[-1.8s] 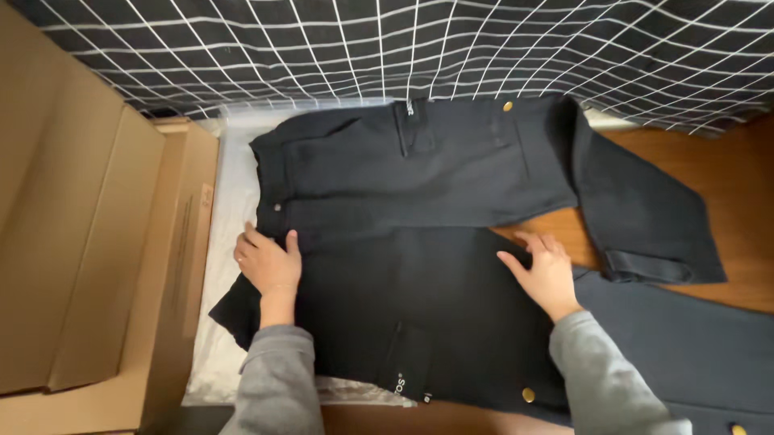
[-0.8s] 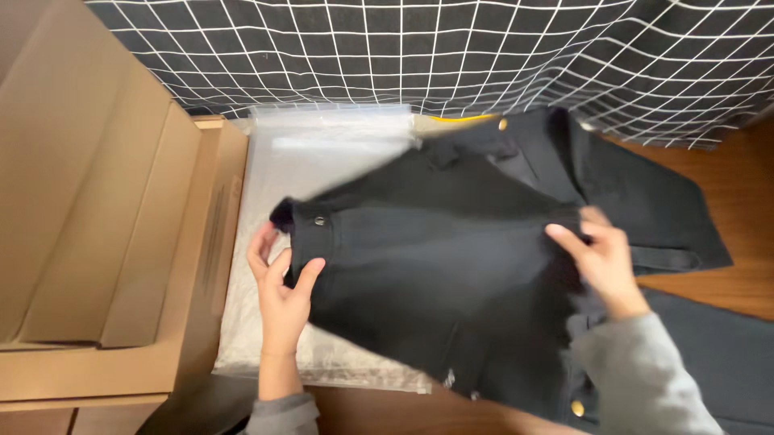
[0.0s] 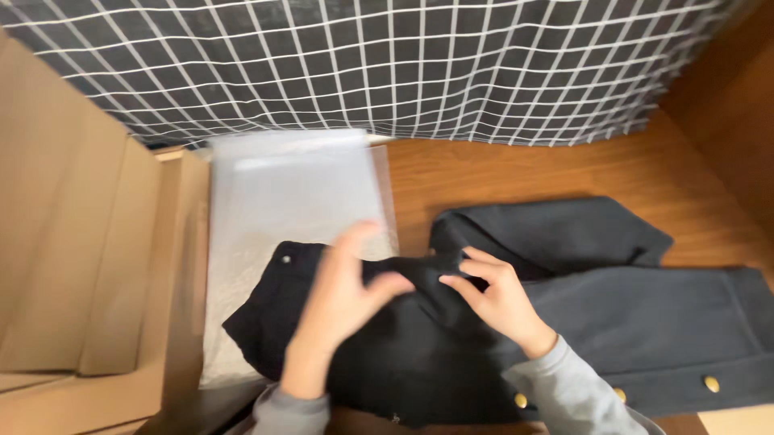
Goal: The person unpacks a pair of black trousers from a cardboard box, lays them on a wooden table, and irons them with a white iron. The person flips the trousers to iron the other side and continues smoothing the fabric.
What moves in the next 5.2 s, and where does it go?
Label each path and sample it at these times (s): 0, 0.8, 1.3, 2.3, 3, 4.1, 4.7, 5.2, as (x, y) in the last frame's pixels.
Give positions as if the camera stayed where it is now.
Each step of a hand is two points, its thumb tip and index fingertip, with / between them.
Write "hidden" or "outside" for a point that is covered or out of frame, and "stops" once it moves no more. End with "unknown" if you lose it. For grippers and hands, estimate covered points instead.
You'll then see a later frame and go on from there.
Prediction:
black trousers with gold buttons: (472, 332) (513, 351) (518, 349) (533, 342) (535, 348) (530, 278) (494, 274) (490, 270)
left hand: (397, 275)/(370, 232) (419, 341)/(430, 332) (408, 352)/(415, 339) (395, 342)/(401, 333) (397, 340)/(403, 332) (409, 200)/(406, 190) (290, 340)/(283, 350) (250, 295)/(239, 289)
right hand: (446, 281)/(468, 288) (582, 278)/(591, 247) (674, 228)/(668, 194) (736, 252)/(732, 244) (732, 302)/(734, 284) outside (735, 313)/(751, 323) (729, 299)/(723, 290)

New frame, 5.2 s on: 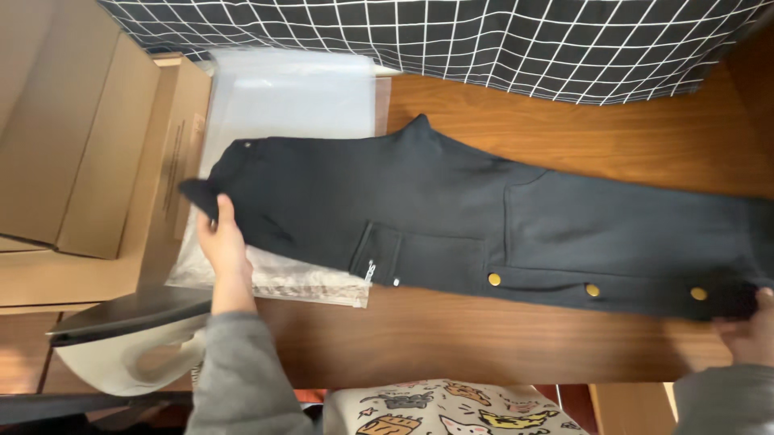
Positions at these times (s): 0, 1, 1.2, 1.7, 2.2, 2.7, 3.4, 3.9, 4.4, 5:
black trousers with gold buttons: (478, 217) (482, 219) (479, 214) (469, 228) (453, 201) stops
white corded iron: (133, 350) (133, 350) (133, 350) (133, 350) (133, 350) (133, 350) (211, 290) (291, 206) (307, 190) (425, 187)
left hand: (224, 197)/(217, 191) (231, 212)/(239, 226) (214, 196)/(235, 202) (223, 228)/(214, 218) (280, 252)/(251, 253) (219, 373)/(201, 373) (201, 276)/(198, 288) (238, 188)/(233, 174) (266, 190)/(255, 168) (277, 195)/(265, 169)
right hand: (746, 292)/(743, 283) outside outside outside (576, 207)/(609, 183) (439, 222)/(434, 204) (364, 254)/(354, 232) (262, 213)/(263, 195) (270, 176)/(288, 148) (415, 161)/(424, 137)

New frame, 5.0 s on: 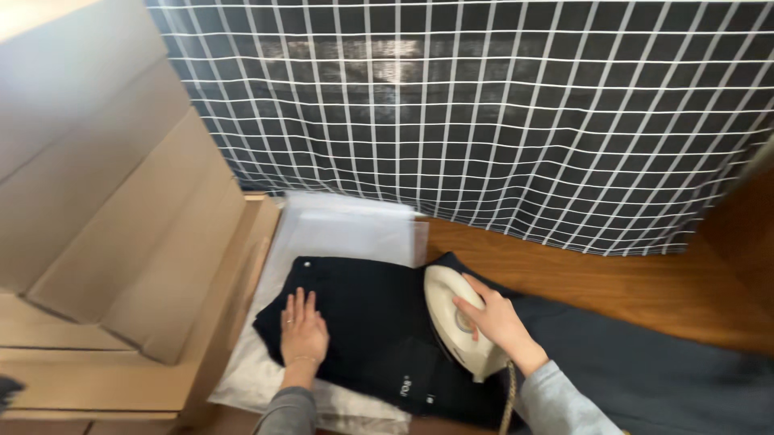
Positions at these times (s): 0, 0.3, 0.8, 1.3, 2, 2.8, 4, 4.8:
white corded iron: (462, 321) (542, 333) (630, 347) outside outside (724, 376) (485, 321) (356, 301)
left hand: (318, 316)/(312, 292) (344, 318)/(336, 290) (513, 322)/(506, 294) (510, 316)/(499, 289) outside/(768, 359) (724, 351)/(710, 365) (489, 293)/(482, 311) (383, 273)/(365, 285)
right hand: (458, 300)/(462, 278) (531, 313)/(532, 289) (612, 334)/(607, 307) outside outside outside (572, 357)/(571, 337) (578, 352)/(574, 333)

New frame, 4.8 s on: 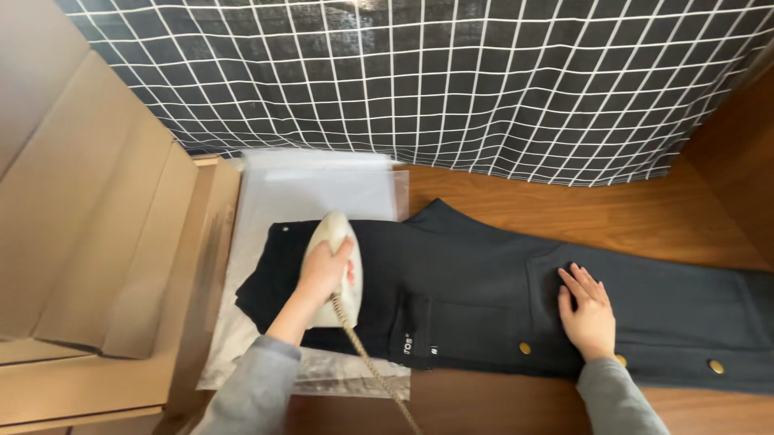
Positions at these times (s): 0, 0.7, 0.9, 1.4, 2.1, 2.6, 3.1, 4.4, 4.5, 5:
white corded iron: (333, 272) (287, 278) (287, 281) (293, 296) (472, 344) (635, 361) outside (731, 370) (694, 367) (577, 370)
left hand: (360, 236)/(342, 250) (299, 252)/(300, 272) (294, 253)/(292, 266) (242, 298)/(236, 286) (431, 314)/(419, 282) (527, 333)/(517, 299) (524, 321)/(510, 290) outside/(753, 392) (750, 410)/(716, 385) (624, 422)/(597, 393)
right hand: (563, 289)/(559, 271) (384, 324)/(391, 293) (364, 325)/(379, 285) (285, 303)/(290, 280) (487, 355)/(482, 347) (654, 375)/(646, 358) outside outside outside/(761, 359) (605, 338)/(586, 330)

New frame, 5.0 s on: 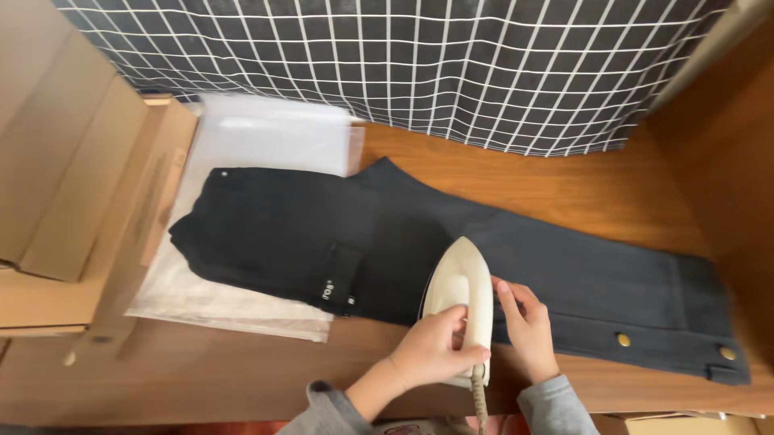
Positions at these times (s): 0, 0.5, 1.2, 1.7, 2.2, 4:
black trousers with gold buttons: (423, 254) (423, 254) (423, 254) (423, 254) (423, 254) (429, 152)
white corded iron: (460, 308) (333, 282) (166, 264) (114, 291) (130, 359) hidden
left hand: (486, 354)/(477, 331) (361, 323)/(346, 312) (187, 295)/(185, 274) (144, 367)/(132, 328) (170, 394)/(153, 384) (167, 142)/(184, 126)
right hand: (504, 286)/(492, 280) (491, 285)/(486, 283) (495, 283)/(491, 280) (498, 278)/(495, 280) (482, 286)/(480, 283) unknown

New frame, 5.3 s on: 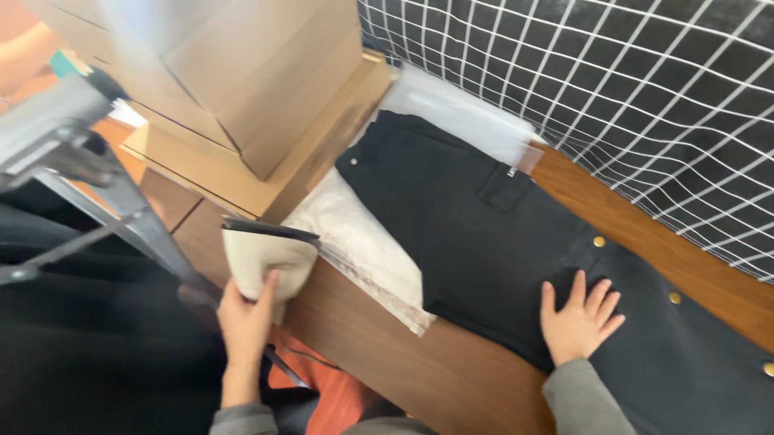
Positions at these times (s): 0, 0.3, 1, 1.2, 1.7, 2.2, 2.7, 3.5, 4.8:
white corded iron: (269, 256) (294, 248) (404, 156) (427, 162) (523, 221) (648, 330) (750, 403) outside (634, 316)
left hand: (276, 274)/(262, 274) (316, 233)/(315, 238) (385, 160)/(387, 142) (384, 176)/(389, 154) (387, 181)/(390, 158) (516, 270)/(521, 237) (539, 289)/(542, 259) (760, 423)/(757, 389) (686, 324)/(657, 331)
right hand: (545, 288)/(580, 274) (469, 282)/(474, 254) (398, 146)/(403, 141) (420, 149)/(432, 142) (524, 212)/(548, 202) (657, 319)/(684, 317) outside/(758, 410) outside (655, 372)/(674, 360)

